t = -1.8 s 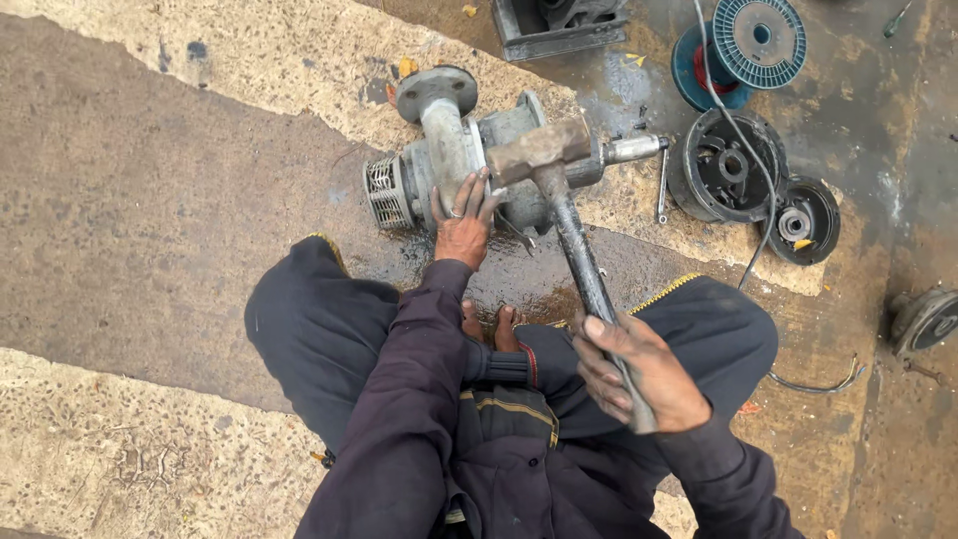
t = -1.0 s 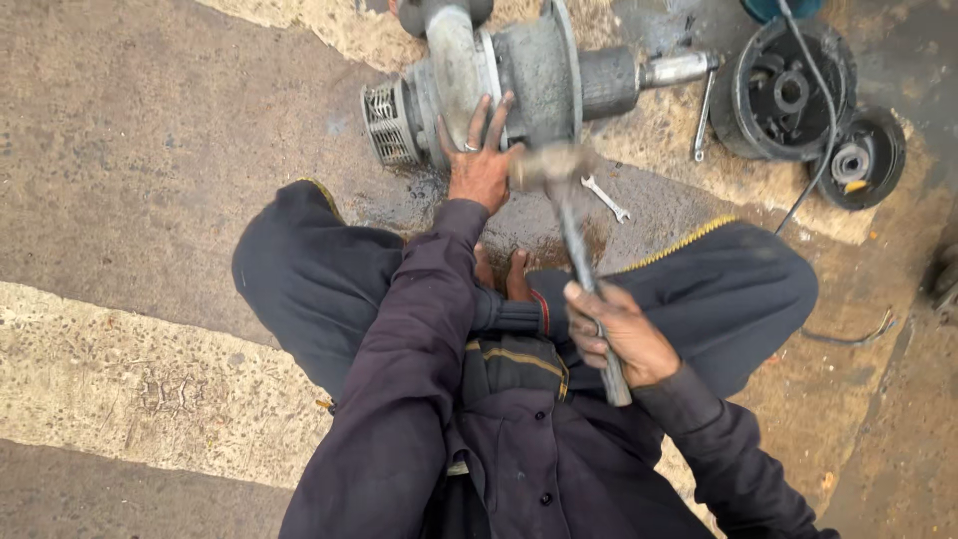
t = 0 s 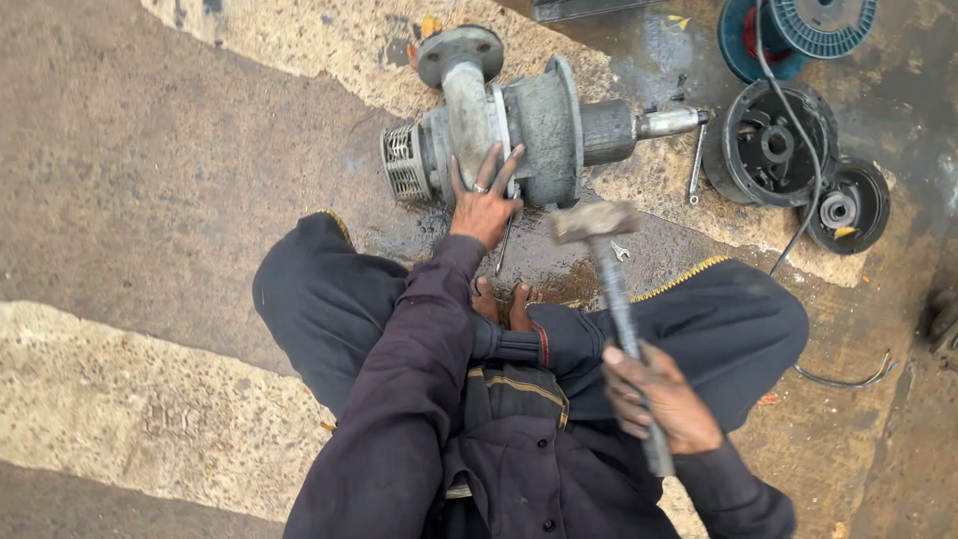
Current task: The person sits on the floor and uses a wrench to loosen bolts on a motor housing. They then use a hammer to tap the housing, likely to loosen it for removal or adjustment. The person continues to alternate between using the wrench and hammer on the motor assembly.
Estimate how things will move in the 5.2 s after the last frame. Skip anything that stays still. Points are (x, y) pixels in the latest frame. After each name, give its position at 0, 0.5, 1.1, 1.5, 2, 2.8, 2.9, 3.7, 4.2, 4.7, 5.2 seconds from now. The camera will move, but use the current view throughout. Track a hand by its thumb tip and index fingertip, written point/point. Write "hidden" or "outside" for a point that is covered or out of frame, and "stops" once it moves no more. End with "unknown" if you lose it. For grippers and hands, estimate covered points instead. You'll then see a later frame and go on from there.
metal-handled hammer: (617, 307) (629, 306) (571, 286) (566, 283) (580, 307) (577, 307) (575, 309) stops
dark steel wrench: (503, 247) (537, 261) (531, 289) (500, 223) (509, 220) (497, 221) (493, 215) (504, 205) (486, 209) (500, 195) (506, 205)
left hand: (505, 216)/(514, 220) (531, 247)/(537, 239) (527, 274)/(514, 240) (507, 215)/(508, 224) (500, 217)/(514, 232) (489, 201)/(497, 211) (490, 197)/(497, 210) (507, 183)/(482, 141) (493, 186)/(477, 179) (509, 175)/(490, 175) (510, 193)/(493, 190)
right hand: (612, 355)/(615, 364) (615, 324)/(621, 340) (551, 298)/(542, 299) (552, 289)/(544, 297) (567, 309)/(558, 322) (558, 315)/(554, 326) (557, 318)/(553, 326) (549, 321)/(546, 325) stops

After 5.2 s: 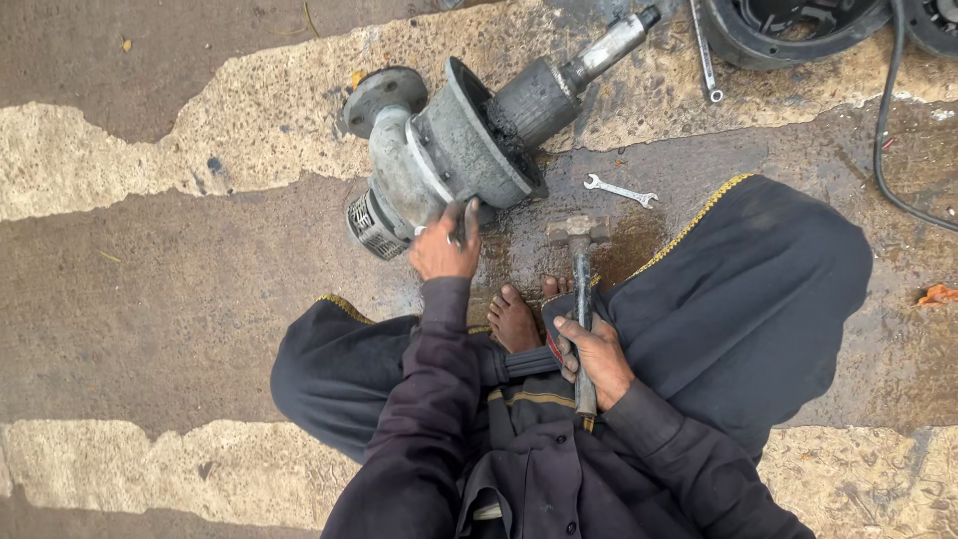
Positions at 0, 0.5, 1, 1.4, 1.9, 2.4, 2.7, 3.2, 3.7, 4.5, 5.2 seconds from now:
metal-handled hammer: (582, 299) (578, 297) (575, 298) (583, 292) (478, 264) (523, 237) (520, 301) (516, 307) (522, 318) (529, 286) (616, 300)
dark steel wrench: (458, 231) (465, 242) (471, 229) (484, 237) stops
left hand: (472, 206)/(462, 207) (484, 224)/(473, 216) (482, 217)/(475, 206) (486, 209)/(478, 207) (472, 202)/(481, 186) (468, 205)/(487, 176) (477, 199)/(489, 167) (473, 208)/(488, 171) (477, 206)/(485, 175) (463, 206)/(487, 176) (466, 206)/(484, 177)
right hand: (559, 322)/(563, 322) (557, 321)/(560, 321) (556, 323)/(559, 324) (565, 322)/(571, 317) (509, 316)/(496, 334) (527, 301)/(541, 301) (519, 327)/(530, 323) (513, 351)/(519, 335) (519, 366)/(523, 350) (532, 370)/(533, 342) (616, 353)/(611, 337)

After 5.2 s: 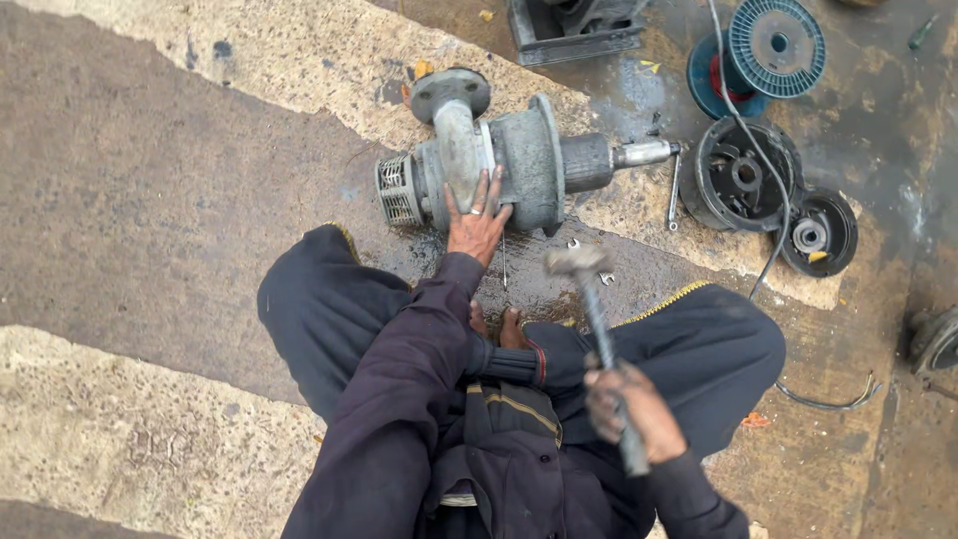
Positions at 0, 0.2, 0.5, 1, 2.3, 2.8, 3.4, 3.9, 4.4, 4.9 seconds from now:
metal-handled hammer: (602, 337) (638, 281) (609, 273) (607, 293) (613, 297) stops
dark steel wrench: (503, 258) (503, 258) (503, 258) (503, 258) (503, 258) (503, 258) (503, 258) (502, 239) (520, 230) (493, 197)
left hand: (484, 219)/(508, 204) (470, 223)/(488, 190) (487, 323)/(485, 312) (506, 338)/(504, 328) (504, 345)/(500, 333) (502, 346)/(496, 334) (488, 325)/(481, 308) (492, 196)/(469, 150) (487, 197)/(477, 154) (489, 198)/(482, 157)
right hand: (594, 378)/(588, 365) (616, 286)/(617, 286) (595, 256)/(588, 262) (584, 274)/(587, 279) (497, 374)/(496, 365) (497, 290)/(515, 282) (528, 333)/(530, 322) (496, 254)/(505, 257) (519, 236)/(527, 249) (502, 206)/(508, 200)

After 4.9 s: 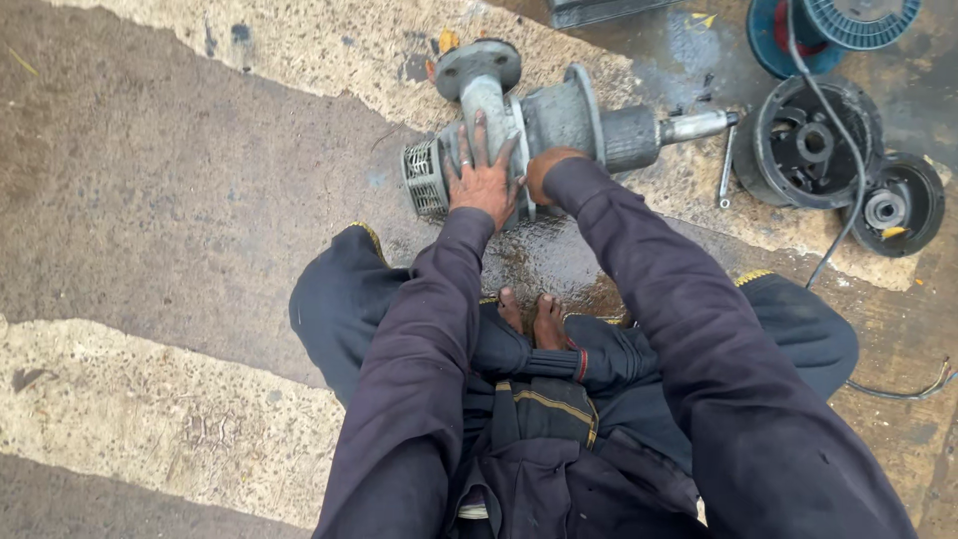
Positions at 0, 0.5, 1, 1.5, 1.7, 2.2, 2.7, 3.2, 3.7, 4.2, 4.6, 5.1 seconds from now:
metal-handled hammer: (655, 281) (655, 281) (655, 281) (655, 281) (655, 281) (655, 281) (655, 281) (655, 281) (653, 283) (651, 285) (695, 237) (711, 201)
grey pump motor assembly: (546, 145) (546, 145) (546, 145) (546, 145) (546, 145) (546, 145) (530, 152) (521, 153) (568, 138) (559, 135) stops
dark steel wrench: (525, 180) (558, 214) (546, 209) (542, 208) (541, 206) (620, 209) stops
left hand: (521, 180)/(513, 136) (523, 178)/(515, 134) (520, 184)/(513, 140) (522, 178)/(515, 134) (520, 183)/(518, 133) (417, 113)/(364, 105) (398, 154)/(376, 157) (400, 172)/(386, 179) (532, 116)/(540, 84) (610, 1)/outside (544, 212)/(568, 190) (563, 194)/(563, 190)
right hand: (535, 189)/(541, 180) (559, 215)/(572, 224) (537, 217)/(554, 224) (534, 216)/(548, 220) (531, 217)/(543, 220) (635, 182)/(623, 183) (581, 136)/(579, 121) (565, 139)/(580, 125) (702, 186)/(715, 175) (645, 264)/(644, 281) (692, 208)/(688, 211) (704, 228)/(711, 249)

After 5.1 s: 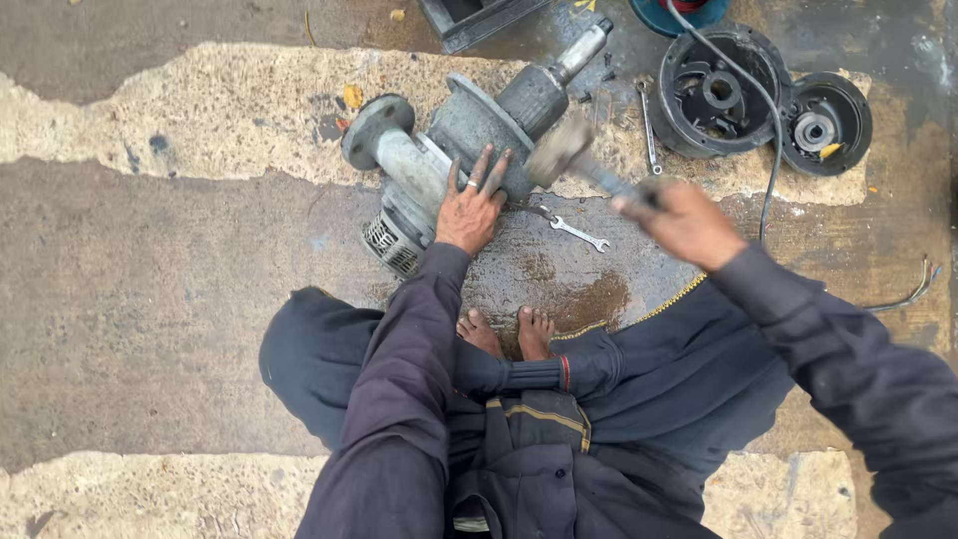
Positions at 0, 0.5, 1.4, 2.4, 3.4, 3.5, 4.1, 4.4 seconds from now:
metal-handled hammer: (611, 181) (567, 273) (586, 261) (590, 266) (597, 245) (601, 256) (619, 252) (612, 227)
left hand: (495, 206)/(494, 202) (491, 209)/(492, 202) (511, 205)/(531, 183) (501, 207)/(514, 197) (511, 208)/(519, 186) (502, 213)/(501, 201) stops
right hand: (617, 206)/(633, 223) (562, 258)/(560, 288) (574, 277)/(570, 245) (591, 305)/(582, 250) (596, 283)/(585, 230) (589, 281)/(580, 231) (608, 267)/(600, 235) (620, 272)/(611, 237)

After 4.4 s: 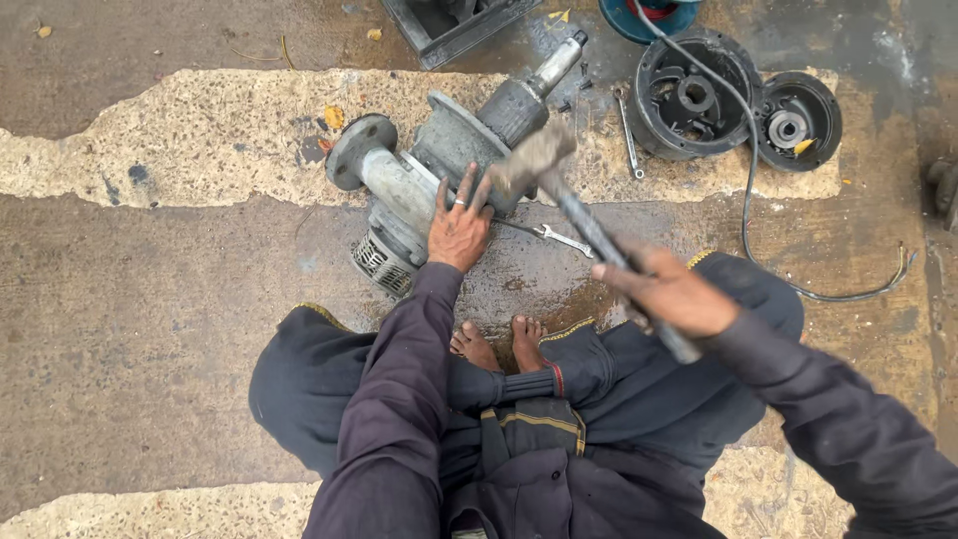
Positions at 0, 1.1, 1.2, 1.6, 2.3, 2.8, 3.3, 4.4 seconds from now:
metal-handled hammer: (594, 235) (602, 263) (606, 262) (592, 235) (589, 245) stops
left hand: (486, 218)/(483, 218) (481, 222)/(482, 219) (480, 225)/(481, 225) (487, 236)/(488, 227) (456, 308)/(448, 304) (457, 291)/(448, 274) (457, 294)/(451, 275) (462, 296)/(446, 281)
right hand: (605, 279)/(595, 244) (621, 304)/(607, 275) (616, 298)/(605, 276) (574, 227)/(575, 236) (518, 235)/(522, 229) (502, 265)/(507, 260) stops

